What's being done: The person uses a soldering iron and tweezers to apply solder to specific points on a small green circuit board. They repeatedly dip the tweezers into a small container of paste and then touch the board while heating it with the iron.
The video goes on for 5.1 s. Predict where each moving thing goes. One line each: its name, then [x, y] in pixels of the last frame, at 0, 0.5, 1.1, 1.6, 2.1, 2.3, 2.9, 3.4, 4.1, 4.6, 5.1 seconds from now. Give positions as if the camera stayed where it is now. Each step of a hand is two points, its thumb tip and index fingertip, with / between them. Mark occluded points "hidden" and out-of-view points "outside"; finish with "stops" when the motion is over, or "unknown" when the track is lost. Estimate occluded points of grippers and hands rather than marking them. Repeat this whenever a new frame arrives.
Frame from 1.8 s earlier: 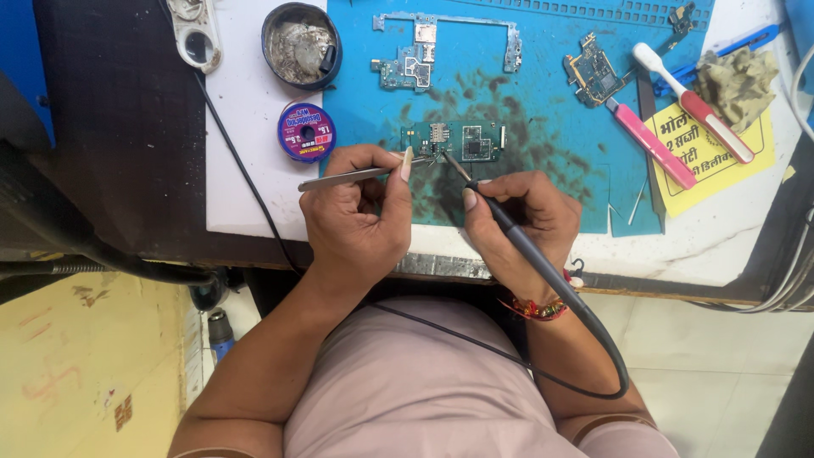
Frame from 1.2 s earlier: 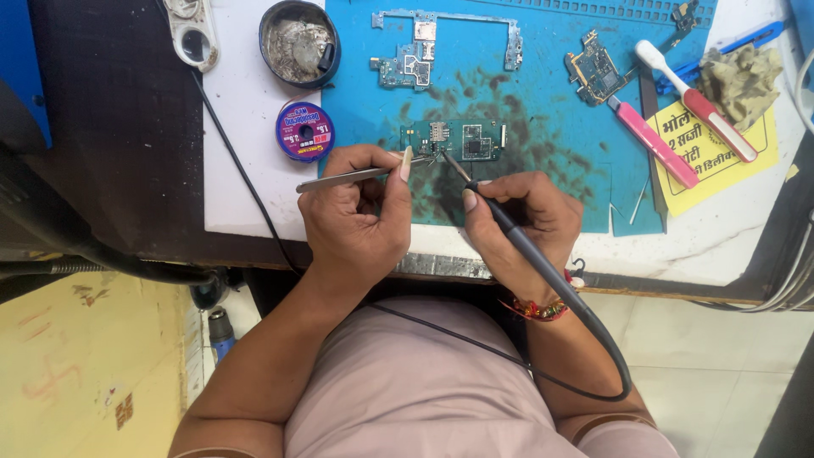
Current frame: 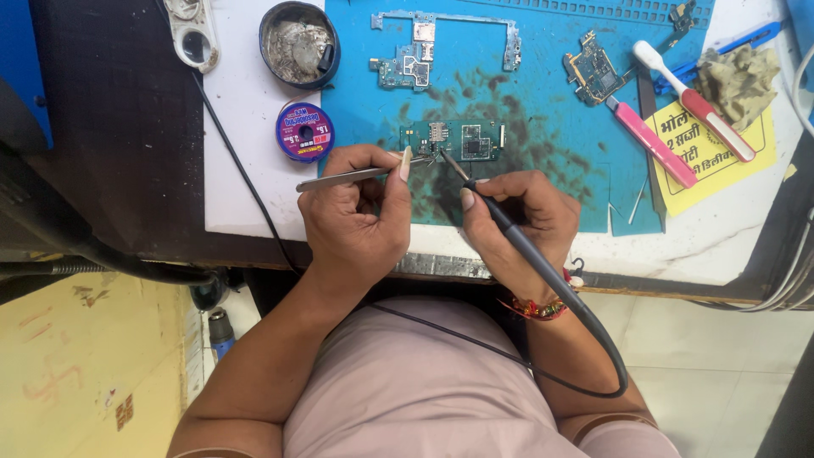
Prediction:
metal tweezers: [362, 174] [363, 176] [361, 177] [315, 176] [304, 164] [308, 172] [348, 189] [356, 191] stops
soldering iron: [520, 242] [522, 243] [528, 244] [519, 213] [489, 219] [484, 222] [537, 238] [531, 251] stops
small green circuit board: [453, 140] [453, 140] [453, 140] [453, 140] [456, 151] [449, 164] [438, 174] stops
left hand: [402, 168]/[389, 160] [401, 169]/[390, 160] [400, 170]/[388, 162] [372, 157]/[357, 147] [350, 149]/[332, 139] [358, 160]/[338, 145] [390, 179]/[376, 174] [395, 179]/[382, 174] stops
right hand: [470, 191]/[486, 190] [472, 192]/[487, 191] [478, 187]/[493, 183] [491, 177]/[513, 137] [471, 181]/[487, 135] [459, 193]/[483, 151] [502, 190]/[513, 165] [471, 204]/[482, 201] stops

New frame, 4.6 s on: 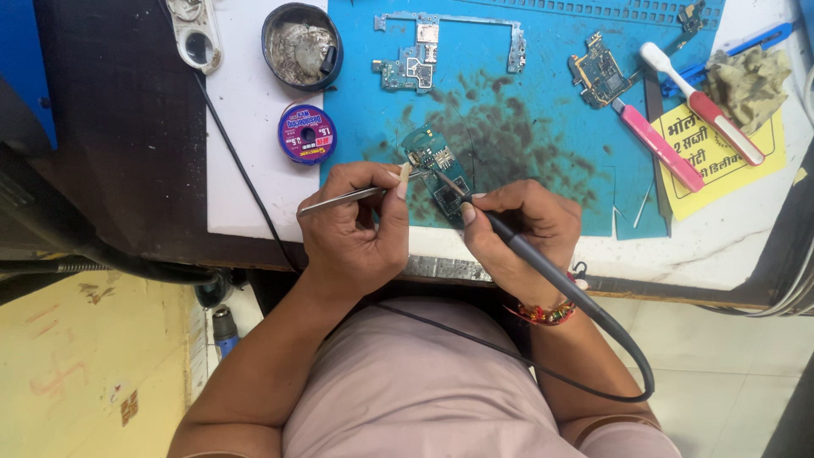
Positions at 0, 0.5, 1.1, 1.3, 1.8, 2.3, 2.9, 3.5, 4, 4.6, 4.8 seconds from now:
right hand: [470, 208]/[482, 203] [470, 207]/[482, 201] [470, 206]/[480, 201] [470, 206]/[481, 201] [469, 206]/[480, 201] [470, 207]/[480, 202] [471, 207]/[483, 203] [471, 208]/[481, 203] [471, 208]/[483, 204] [499, 197]/[516, 186] [488, 199]/[503, 189]

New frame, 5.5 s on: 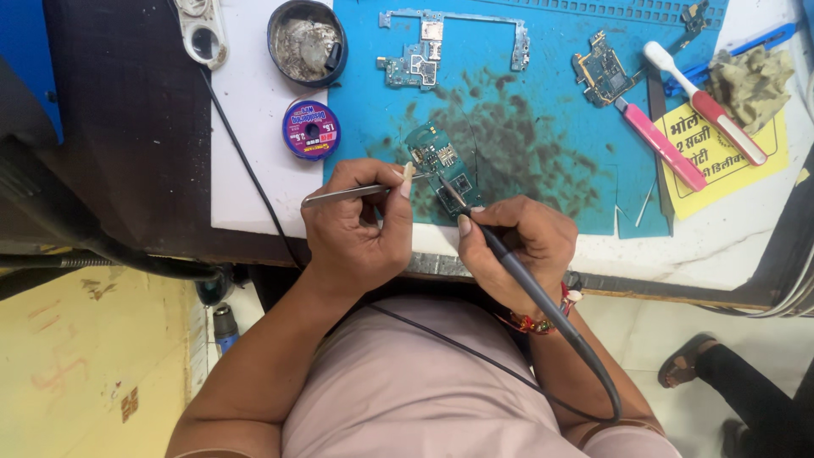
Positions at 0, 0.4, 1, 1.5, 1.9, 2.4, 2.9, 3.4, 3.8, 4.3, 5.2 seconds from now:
metal tweezers: [366, 191] [366, 190] [359, 189] [200, 92] [224, 81] [223, 83] [211, 117] [371, 204] stops
left hand: [403, 181]/[391, 177] [402, 180]/[389, 174] [396, 176]/[375, 163] [256, 70]/[237, 69] [273, 60]/[259, 62] [272, 60]/[259, 59] [277, 95]/[258, 97] [404, 192]/[394, 187] stops

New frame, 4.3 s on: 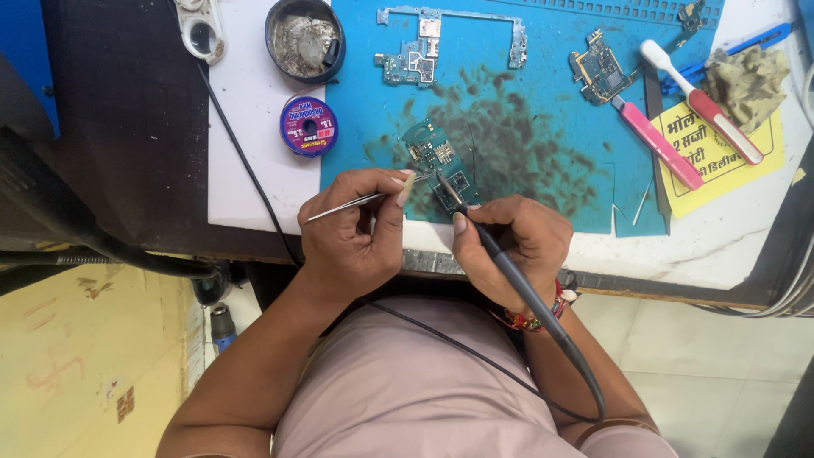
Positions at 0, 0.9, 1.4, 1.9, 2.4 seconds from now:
right hand: [460, 214]/[478, 213] [462, 216]/[480, 216] [461, 216]/[479, 215] [461, 216]/[476, 212] [478, 210]/[499, 207]

